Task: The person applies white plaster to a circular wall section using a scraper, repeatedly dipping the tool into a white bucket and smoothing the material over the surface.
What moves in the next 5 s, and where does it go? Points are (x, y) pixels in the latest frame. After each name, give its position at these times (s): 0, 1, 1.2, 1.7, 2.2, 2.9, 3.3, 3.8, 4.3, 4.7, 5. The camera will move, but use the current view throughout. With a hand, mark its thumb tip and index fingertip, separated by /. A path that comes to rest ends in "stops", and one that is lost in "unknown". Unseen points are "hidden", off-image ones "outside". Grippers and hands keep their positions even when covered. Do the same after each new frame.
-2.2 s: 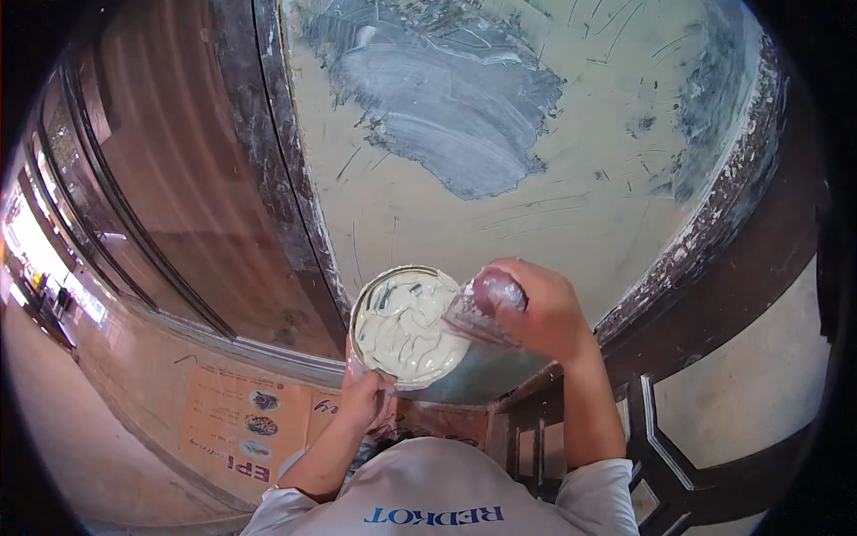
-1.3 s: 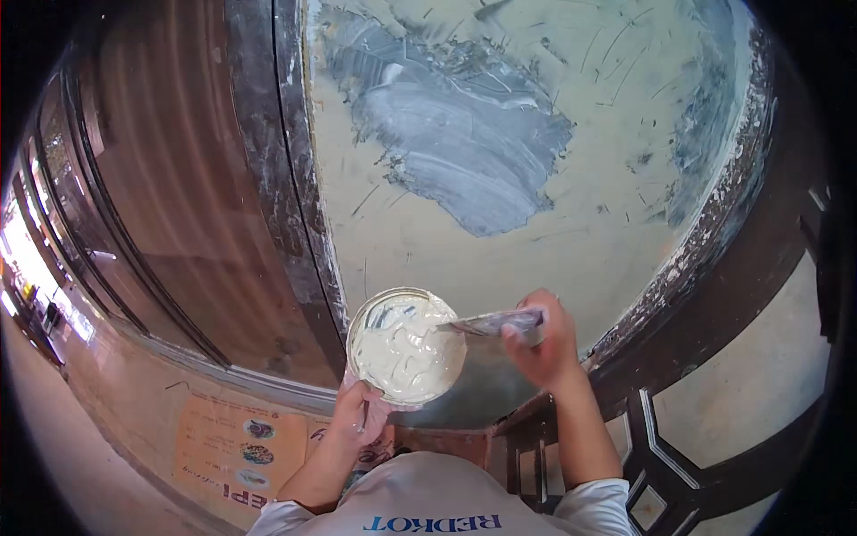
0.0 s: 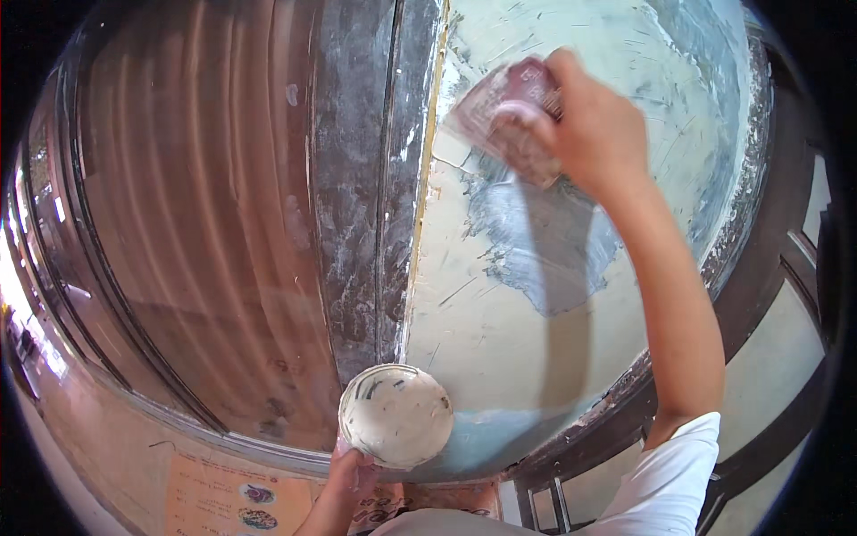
round tub of white plaster: (396, 417) (397, 412) (393, 412) (400, 415) (434, 409) (502, 419) (501, 421) (512, 422) (487, 420) (480, 412) (472, 414)
reddish plaster scraper: (509, 118) (539, 57) (504, 91) (569, 85) (554, 376) (574, 384) (579, 395) (586, 393) (603, 303) (608, 311) (630, 300)
left hand: (366, 458)/(362, 413) (367, 454)/(366, 406) (363, 455)/(362, 409) (369, 456)/(368, 411) (402, 455)/(390, 403) (485, 469)/(459, 413) (491, 470)/(467, 430) (507, 465)/(478, 426) (471, 466)/(454, 425) (461, 457)/(443, 411) (449, 459)/(435, 412)
right hand: (513, 107)/(556, 79) (542, 45)/(581, 24) (512, 69)/(546, 38) (575, 74)/(606, 63) (566, 365)/(581, 349) (576, 378)/(584, 349) (591, 396)/(592, 382) (591, 396)/(598, 383) (616, 302)/(625, 288) (628, 313)/(639, 301) (639, 305)/(647, 297)

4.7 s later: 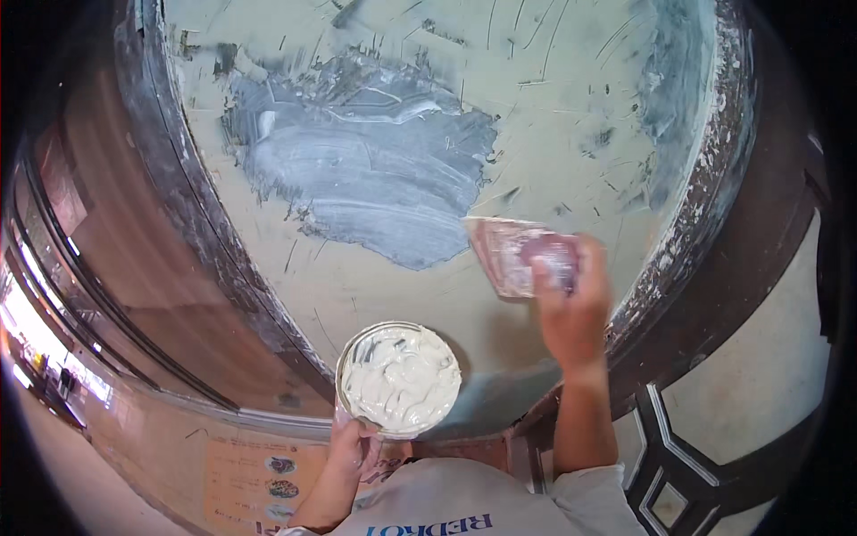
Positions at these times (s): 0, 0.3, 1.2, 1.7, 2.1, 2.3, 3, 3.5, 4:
round tub of white plaster: (398, 379) (389, 382) (424, 392) (441, 396) (449, 388) (443, 385) (403, 393) (385, 402) (382, 406)
reddish plaster scraper: (525, 257) (567, 239) (561, 280) (579, 326) (564, 357) (555, 362) (518, 370) (509, 377) (502, 379)
left hand: (368, 428)/(360, 377) (357, 429)/(352, 378) (390, 436)/(386, 387) (418, 443)/(405, 396) (434, 442)/(412, 398) (432, 442)/(403, 394) (353, 426)/(373, 381) (327, 400)/(370, 377) (336, 404)/(371, 379)
right hand: (556, 259)/(579, 239) (578, 246)/(597, 232) (596, 280)/(610, 270) (594, 328)/(601, 313) (579, 351)/(583, 325) (573, 356)/(575, 332) (537, 362)/(544, 341) (528, 369)/(533, 350) (515, 371)/(518, 348)

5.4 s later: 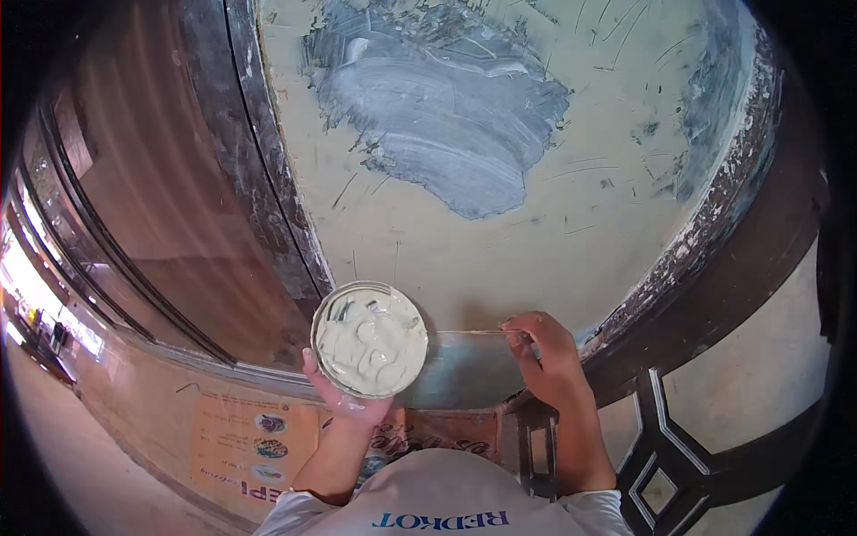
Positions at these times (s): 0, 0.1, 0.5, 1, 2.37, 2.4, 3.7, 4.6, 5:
round tub of white plaster: (367, 339) (364, 337) (345, 338) (339, 341) (378, 354) (369, 351) (367, 358) (376, 362) (360, 362)
reddish plaster scraper: (479, 334) (473, 338) (431, 376) (438, 339) (430, 319) (432, 321) (426, 337) (420, 333) (421, 344)
right hand: (511, 341)/(511, 327) (503, 351)/(500, 335) (458, 402)/(437, 384) (447, 376)/(434, 366) (441, 350)/(429, 348) (442, 355)/(429, 353) (442, 360)/(428, 357) (438, 362)/(415, 353) (441, 367)/(419, 361)

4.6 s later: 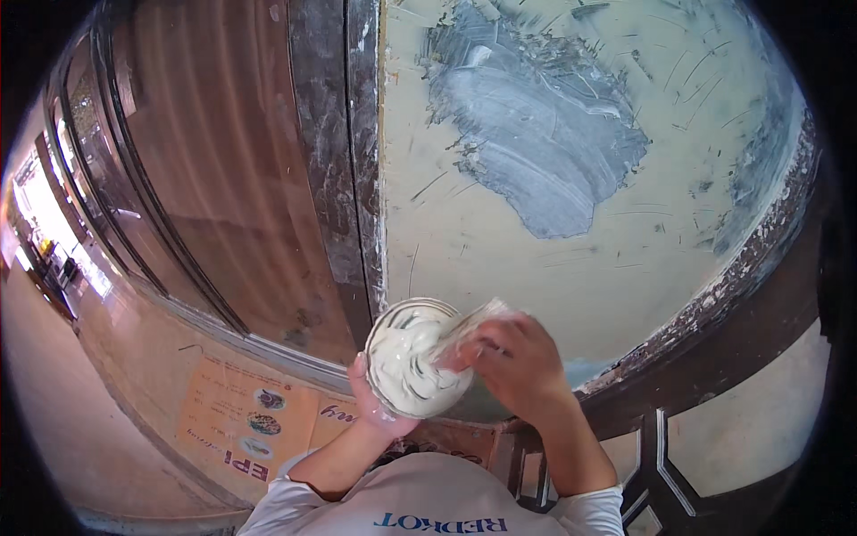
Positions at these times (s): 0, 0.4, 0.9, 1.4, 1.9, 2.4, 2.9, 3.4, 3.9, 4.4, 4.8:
round tub of white plaster: (419, 358) (404, 356) (423, 379) (395, 367) (399, 370) (403, 374) (417, 374) (423, 373) (432, 380) (424, 381) (428, 387)
reddish plaster scraper: (473, 336) (472, 347) (475, 340) (481, 366) (475, 359) (474, 361) (470, 357) (486, 354) (483, 368) (490, 368) (498, 366)
left hand: (348, 351)/(409, 320) (337, 352)/(399, 317) (353, 370)/(415, 338) (332, 373)/(400, 328) unknown
right hand: (482, 367)/(467, 355) (485, 373)/(470, 363) (483, 370)/(475, 361) (491, 390)/(479, 381) (484, 387)/(476, 379) (482, 386)/(477, 374) (484, 379)/(473, 370) (502, 375)/(496, 366) (499, 381)/(495, 373) (511, 379)/(510, 370) (513, 338)/(505, 340)

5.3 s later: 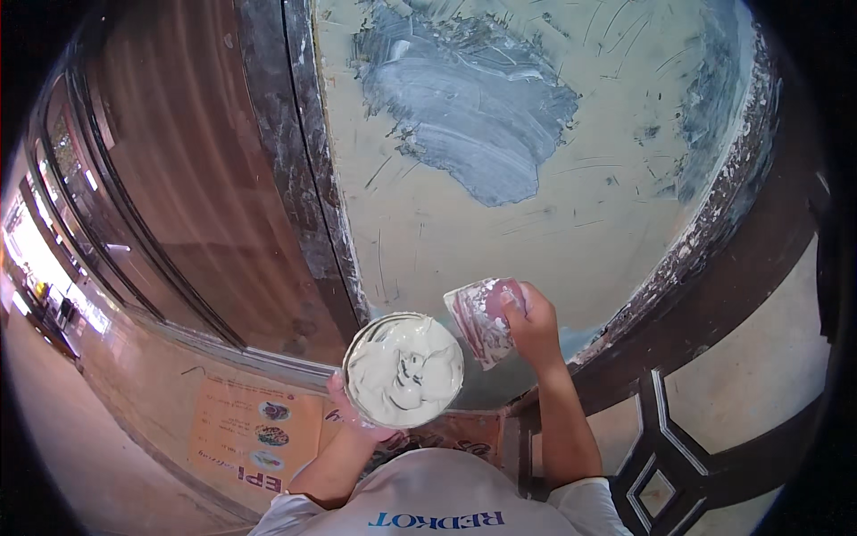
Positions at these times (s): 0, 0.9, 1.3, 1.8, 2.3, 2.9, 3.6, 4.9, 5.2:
round tub of white plaster: (403, 370) (388, 351) (393, 346) (412, 347) (377, 369) (357, 363) (336, 357) (419, 430) (388, 413)
reddish plaster scraper: (483, 319) (471, 333) (467, 317) (497, 313) (463, 293) (466, 292) (527, 291) (512, 406) (467, 394)
left hand: (334, 370)/(392, 331) (319, 354)/(373, 317) (325, 349)/(377, 311) (349, 347)/(397, 313) (317, 375)/(359, 335) unknown
right hand: (505, 297)/(501, 293) (487, 304)/(482, 310) (487, 299)/(488, 286) (515, 323)/(515, 309) (476, 304)/(481, 291) (481, 297)/(490, 289) (537, 299)/(541, 297) (529, 390)/(530, 373) (476, 383)/(480, 358)

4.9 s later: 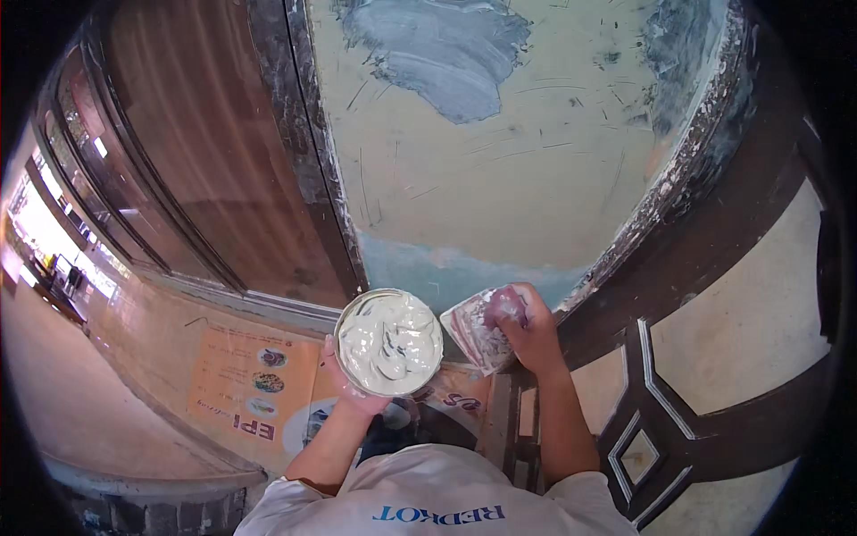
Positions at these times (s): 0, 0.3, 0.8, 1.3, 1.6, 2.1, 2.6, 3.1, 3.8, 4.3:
round tub of white plaster: (388, 343) (359, 324) (317, 294) (307, 288) (304, 284) (321, 286) (350, 274) (379, 288) (393, 297) (381, 284)
reddish plaster scraper: (483, 327) (437, 307) (401, 299) (446, 266) (457, 269) (463, 286) (454, 252) (462, 287) (482, 289) (453, 278)
right hand: (501, 311)/(503, 294) (445, 296)/(451, 272) (412, 306)/(422, 290) (455, 269)/(458, 272) (467, 271)/(467, 277) (476, 284)/(478, 288) (463, 262)/(474, 251) (474, 278)/(475, 254) (494, 278)/(492, 255) (467, 268)/(464, 242)

